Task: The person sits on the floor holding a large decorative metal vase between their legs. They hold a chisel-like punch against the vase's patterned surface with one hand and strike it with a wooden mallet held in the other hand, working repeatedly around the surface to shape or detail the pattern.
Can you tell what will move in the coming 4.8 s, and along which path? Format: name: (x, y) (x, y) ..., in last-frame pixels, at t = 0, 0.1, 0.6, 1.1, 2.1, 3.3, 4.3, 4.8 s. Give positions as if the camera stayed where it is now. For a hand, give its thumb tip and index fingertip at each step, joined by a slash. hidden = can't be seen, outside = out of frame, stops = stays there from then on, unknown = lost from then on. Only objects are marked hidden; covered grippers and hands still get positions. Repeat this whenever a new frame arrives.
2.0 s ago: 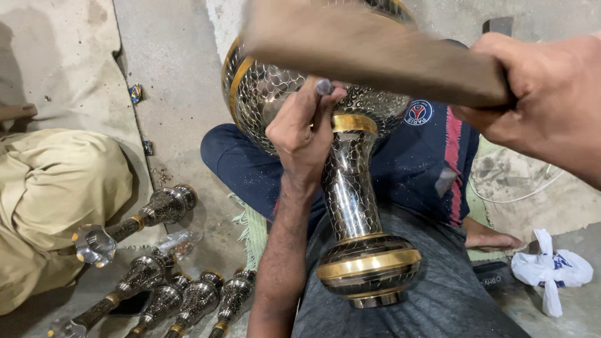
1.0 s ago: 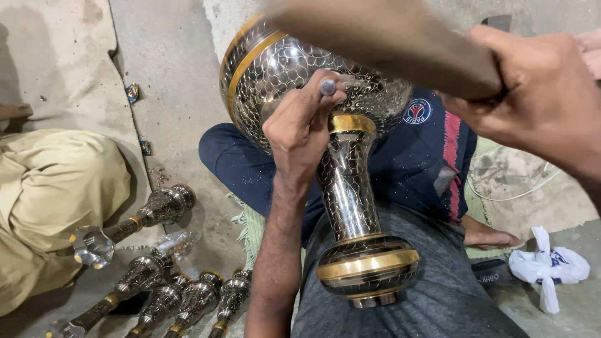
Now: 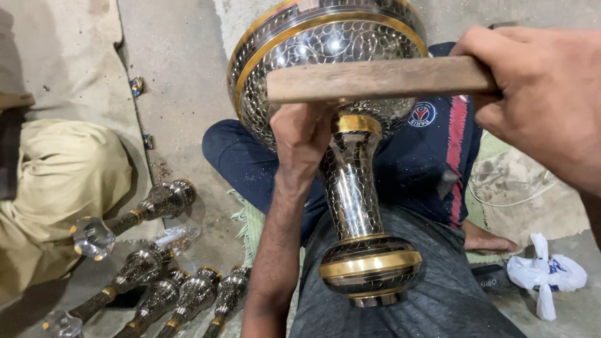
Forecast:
black and gold patterned metal vase: (349, 127) (349, 127) (340, 132) (340, 124) (334, 104) stops
metal chisel punch: (301, 91) (298, 92) (307, 225) (292, 193) (291, 182) (359, 21) (358, 13) (359, 11)
flat wooden mallet stick: (390, 79) (400, 53) (455, 195) (532, 190) (531, 147) outside (560, 14) outside
left hand: (331, 93)/(331, 93) (304, 96)/(299, 86) (330, 226)/(315, 214) (311, 194)/(297, 181) (313, 184)/(301, 170) (349, 45)/outside (353, 45)/outside (352, 43)/outside
right hand: (478, 94)/(465, 67) (485, 93)/(476, 63) (419, 236)/(423, 213) (486, 229)/(456, 230) (473, 206)/(444, 203) (530, 51)/outside (508, 37)/(515, 33) (491, 35)/(498, 16)

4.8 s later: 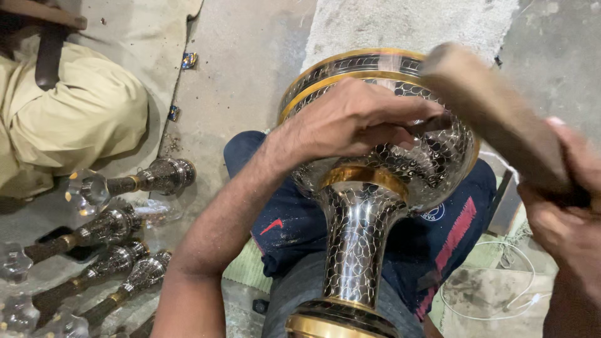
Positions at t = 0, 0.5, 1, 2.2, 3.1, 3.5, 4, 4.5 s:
metal chisel punch: (428, 125) (418, 129) (423, 130) (390, 133) (383, 132) hidden hidden hidden
flat wooden mallet stick: (502, 127) (478, 128) (550, 121) (451, 106) (446, 106) (430, 124) (453, 120) (449, 124)
left hand: (410, 144)/(442, 111) (406, 134)/(439, 117) (403, 141)/(437, 121) (390, 143)/(396, 122) (375, 149)/(378, 137) (377, 148)/(384, 135) (368, 148)/(370, 134) (370, 149)/(373, 142)
right hand: (518, 179)/(530, 169) (520, 181)/(554, 150) (511, 171)/(533, 157) (525, 136)/(523, 117) (512, 141)/(515, 121) (515, 147)/(526, 128) (513, 149)/(518, 134) (513, 153)/(517, 129)

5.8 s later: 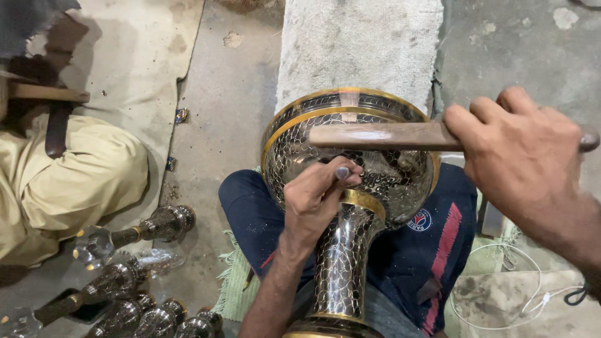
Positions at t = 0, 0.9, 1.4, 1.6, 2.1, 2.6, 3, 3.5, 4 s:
metal chisel punch: (341, 176) hidden hidden hidden hidden hidden (351, 182) hidden hidden
flat wooden mallet stick: (413, 136) (385, 170) (394, 163) (389, 167) (389, 168) (392, 168) (424, 140) (385, 182) (392, 178)
left hand: (352, 171)/(355, 159) (339, 179)/(338, 164) (334, 180)/(334, 174) (341, 184)/(339, 173) (347, 185)/(352, 173) (344, 183)/(344, 175) (358, 178)/(361, 167) (341, 187)/(349, 180) (356, 194)/(353, 175)
right hand: (464, 127)/(466, 125) (437, 144)/(443, 143) (433, 148)/(444, 143) (438, 141)/(443, 141) (441, 151)/(439, 149) (439, 149)/(451, 150) (474, 132)/(471, 132) (456, 156)/(458, 150) (457, 157)/(462, 148)

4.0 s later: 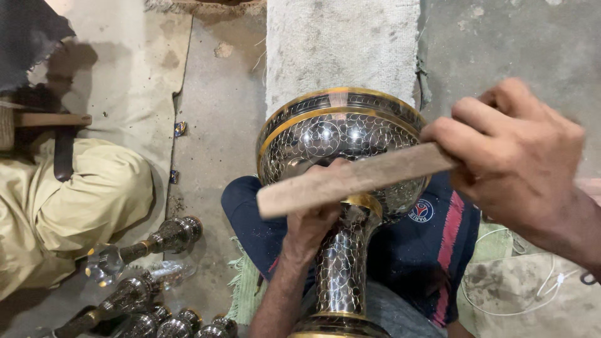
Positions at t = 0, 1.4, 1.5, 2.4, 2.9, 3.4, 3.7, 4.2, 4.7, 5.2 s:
black and gold patterned metal vase: (343, 203) (343, 203) (343, 203) (343, 203) (343, 203) (343, 203) (334, 199) (332, 197) (334, 197) (340, 196)
metal chisel punch: hidden hidden hidden hidden hidden hidden (269, 309) (281, 294) (319, 288) (306, 271)
flat wooden mallet stick: (380, 173) (375, 168) (377, 174) (467, 140) (505, 189) (533, 215) (444, 284) (436, 296) (430, 305) (425, 313)
left hand: (351, 191)/(346, 173) (338, 182)/(341, 173) (342, 186)/(343, 178) outside (135, 147)/(119, 131) outside (291, 322)/(275, 298) (306, 305)/(293, 281) (339, 306)/(334, 289) (325, 282)/(315, 263)
right hand: (442, 146)/(445, 137) (427, 141)/(431, 143) (423, 142)/(430, 144) (456, 168)/(470, 159) (442, 205)/(452, 203) (440, 231)/(452, 224) (467, 317)/(476, 313) (468, 322)/(459, 322) (490, 321)/(476, 329) (509, 328)/outside

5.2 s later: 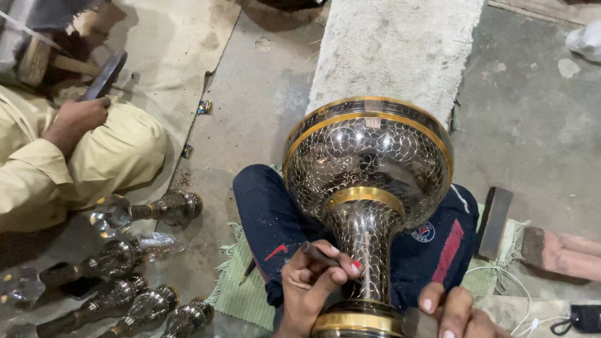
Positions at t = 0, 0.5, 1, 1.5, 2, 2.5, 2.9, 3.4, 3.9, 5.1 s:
metal chisel punch: (324, 258) (345, 231) (427, 141) (438, 154) (430, 152) (426, 155) (438, 168) (439, 164) (438, 169) (439, 169)
flat wooden mallet stick: (423, 325) (422, 323) (519, 237) (473, 220) (503, 178) (491, 181) (468, 203) (522, 194) (533, 202) (542, 206)
left hand: (341, 272)/(334, 253) (358, 243)/(366, 228) (420, 155)/(437, 129) (422, 167)/(448, 142) (419, 166)/(436, 147) (415, 173)/(438, 152) (416, 180)/(443, 160) (417, 173)/(449, 156) (418, 177)/(451, 160) (415, 184)/(453, 161)
right hand: outside outside (470, 280)/(471, 269) (469, 265)/(484, 240) (512, 233)/(532, 189) (491, 239)/(509, 206) (482, 255)/(495, 236) (490, 247)/(508, 229) (465, 233)/(487, 233) (479, 235)/(492, 219)

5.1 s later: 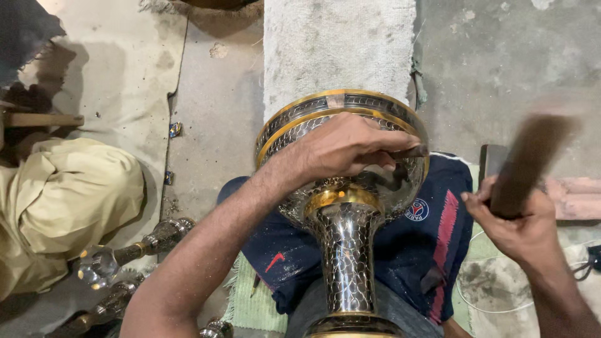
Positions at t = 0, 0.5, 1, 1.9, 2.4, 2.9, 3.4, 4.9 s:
metal chisel punch: (408, 152) (402, 141) (417, 154) (420, 172) (420, 171) (421, 174) (421, 176) (412, 177)
flat wooden mallet stick: (528, 164) (469, 171) (456, 194) (462, 183) (468, 191) (522, 218) (464, 188) (505, 210)
left hand: (388, 172)/(420, 142) (390, 157)/(413, 132) (401, 164)/(429, 144) (408, 168)/(429, 164) (413, 172)/(434, 161) (408, 181)/(428, 168) (405, 187)/(430, 172) (401, 181)/(432, 167)
right hand: (469, 206)/(479, 187) (460, 216)/(473, 204) (456, 237)/(465, 220) (447, 238)/(458, 221) (449, 229)/(461, 231) (449, 222)/(464, 226) (444, 220)/(455, 225) (442, 228)/(456, 226)

